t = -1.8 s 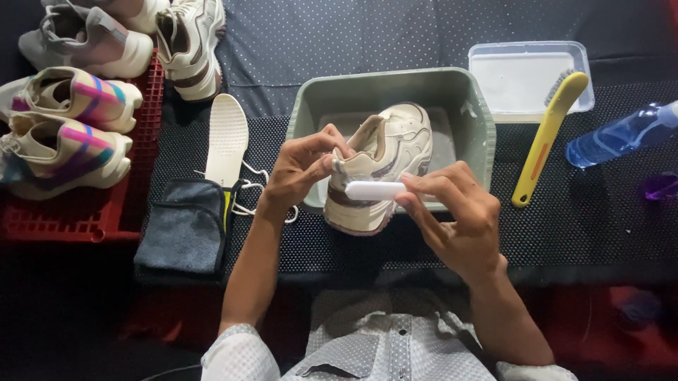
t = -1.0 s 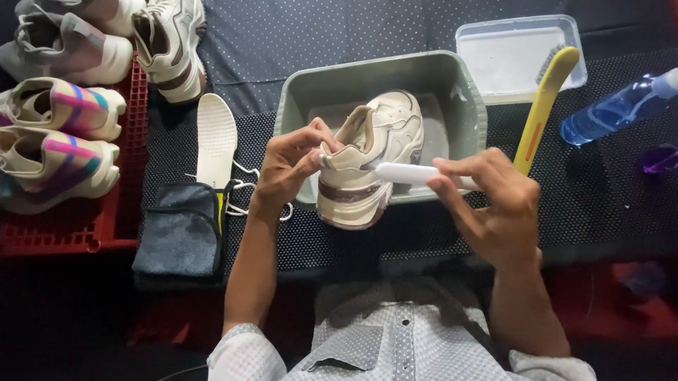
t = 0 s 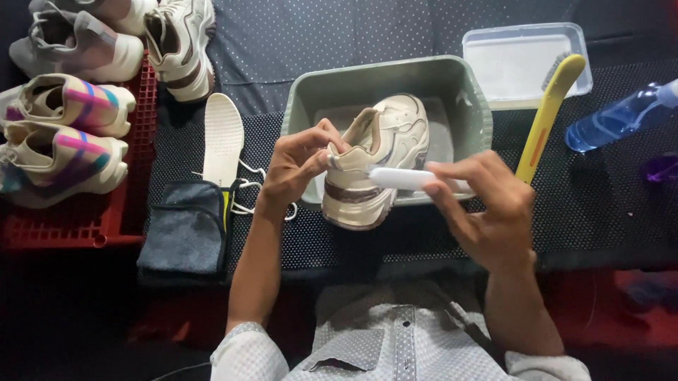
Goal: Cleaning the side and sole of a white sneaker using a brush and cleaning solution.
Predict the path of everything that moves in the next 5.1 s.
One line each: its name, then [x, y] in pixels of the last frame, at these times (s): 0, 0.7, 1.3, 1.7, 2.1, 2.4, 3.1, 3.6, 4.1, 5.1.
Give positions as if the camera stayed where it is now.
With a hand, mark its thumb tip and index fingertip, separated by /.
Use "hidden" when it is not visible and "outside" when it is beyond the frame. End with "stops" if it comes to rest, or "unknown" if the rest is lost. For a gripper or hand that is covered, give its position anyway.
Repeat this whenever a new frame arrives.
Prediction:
white sneaker with brown trim, unlaced: [376, 163] [375, 162] [376, 160] [376, 165] [374, 158] [372, 157] [381, 142] [375, 150] [375, 157] [376, 159]
small white brush: [416, 180] [402, 184] [411, 172] [391, 162] [377, 163] [420, 146] [381, 153] [389, 157] [379, 168] [383, 168]
right hand: [429, 184]/[428, 171] [410, 180]/[411, 172] [417, 176]/[415, 157] [409, 162]/[409, 137] [392, 166]/[391, 142] [432, 148]/[426, 127] [390, 156]/[391, 134] [403, 156]/[394, 146] [387, 169]/[385, 153] [390, 168]/[396, 162]

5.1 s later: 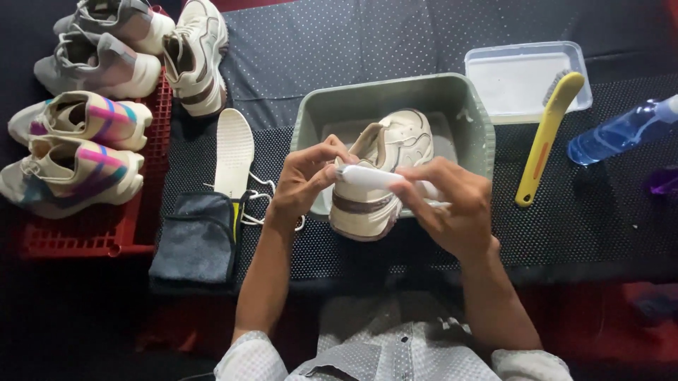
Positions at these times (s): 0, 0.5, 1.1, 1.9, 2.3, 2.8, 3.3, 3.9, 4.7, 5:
small white brush: [386, 181] [387, 182] [402, 184] [422, 175] [431, 161] [420, 180] [398, 202] [390, 202] [419, 183] [447, 169]
right hand: [393, 181]/[398, 176] [395, 181]/[396, 179] [411, 179]/[410, 177] [426, 168]/[423, 162] [436, 157]/[434, 154] [427, 178]/[426, 171] [401, 201]/[402, 191] [395, 200]/[397, 192] [421, 178]/[422, 176] [465, 186]/[451, 165]

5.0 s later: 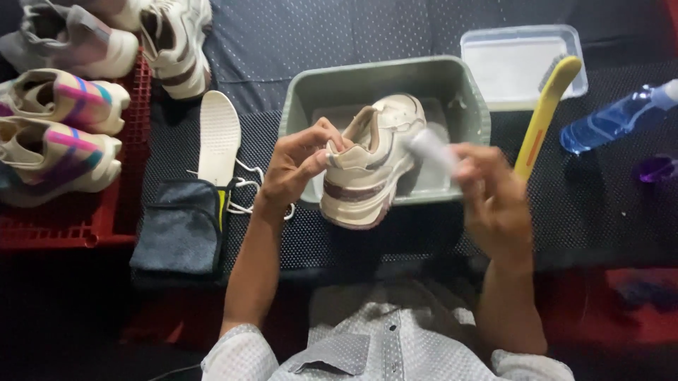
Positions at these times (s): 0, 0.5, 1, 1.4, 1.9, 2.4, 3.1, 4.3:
small white brush: [443, 156] [416, 189] [410, 205] [419, 194] [488, 163] [474, 175] [504, 110] [497, 118]
blue spray bottle: [614, 121] [614, 121] [614, 121] [614, 121] [614, 121] [614, 121] [614, 121] [622, 195]
left hand: [331, 158]/[347, 156] [331, 157]/[347, 155] [335, 158]/[349, 157] [334, 157]/[348, 156] [327, 155]/[343, 156] [339, 157]/[337, 155] [415, 165]/[395, 152] [356, 135]/[364, 125]
right hand: [461, 172]/[447, 151] [428, 211]/[422, 183] [415, 208]/[407, 188] [426, 197]/[418, 173] [499, 175]/[504, 148] [483, 190]/[486, 163] [492, 146]/[513, 113] [642, 167]/[638, 166]

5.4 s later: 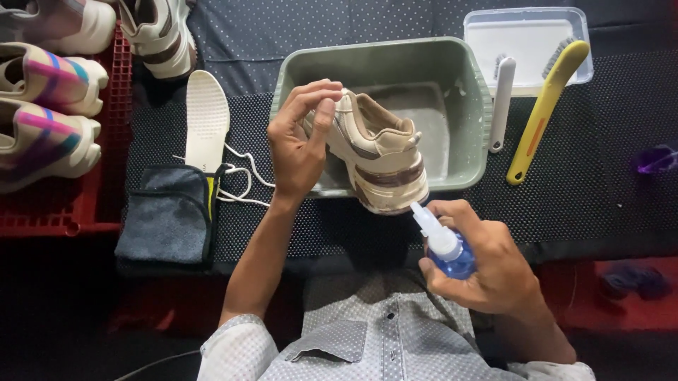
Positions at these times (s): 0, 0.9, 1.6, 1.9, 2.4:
blue spray bottle: [449, 248] [411, 261] [609, 132] [613, 141] [627, 135]
left hand: [332, 101]/[342, 96] [331, 101]/[343, 99] [351, 123]/[359, 110] [366, 138]/[381, 120] [367, 140]/[383, 134]
right hand: [423, 262]/[425, 214] [393, 277]/[389, 230] [616, 98]/[659, 101] [620, 110]/[665, 111] [493, 122]/[516, 99]

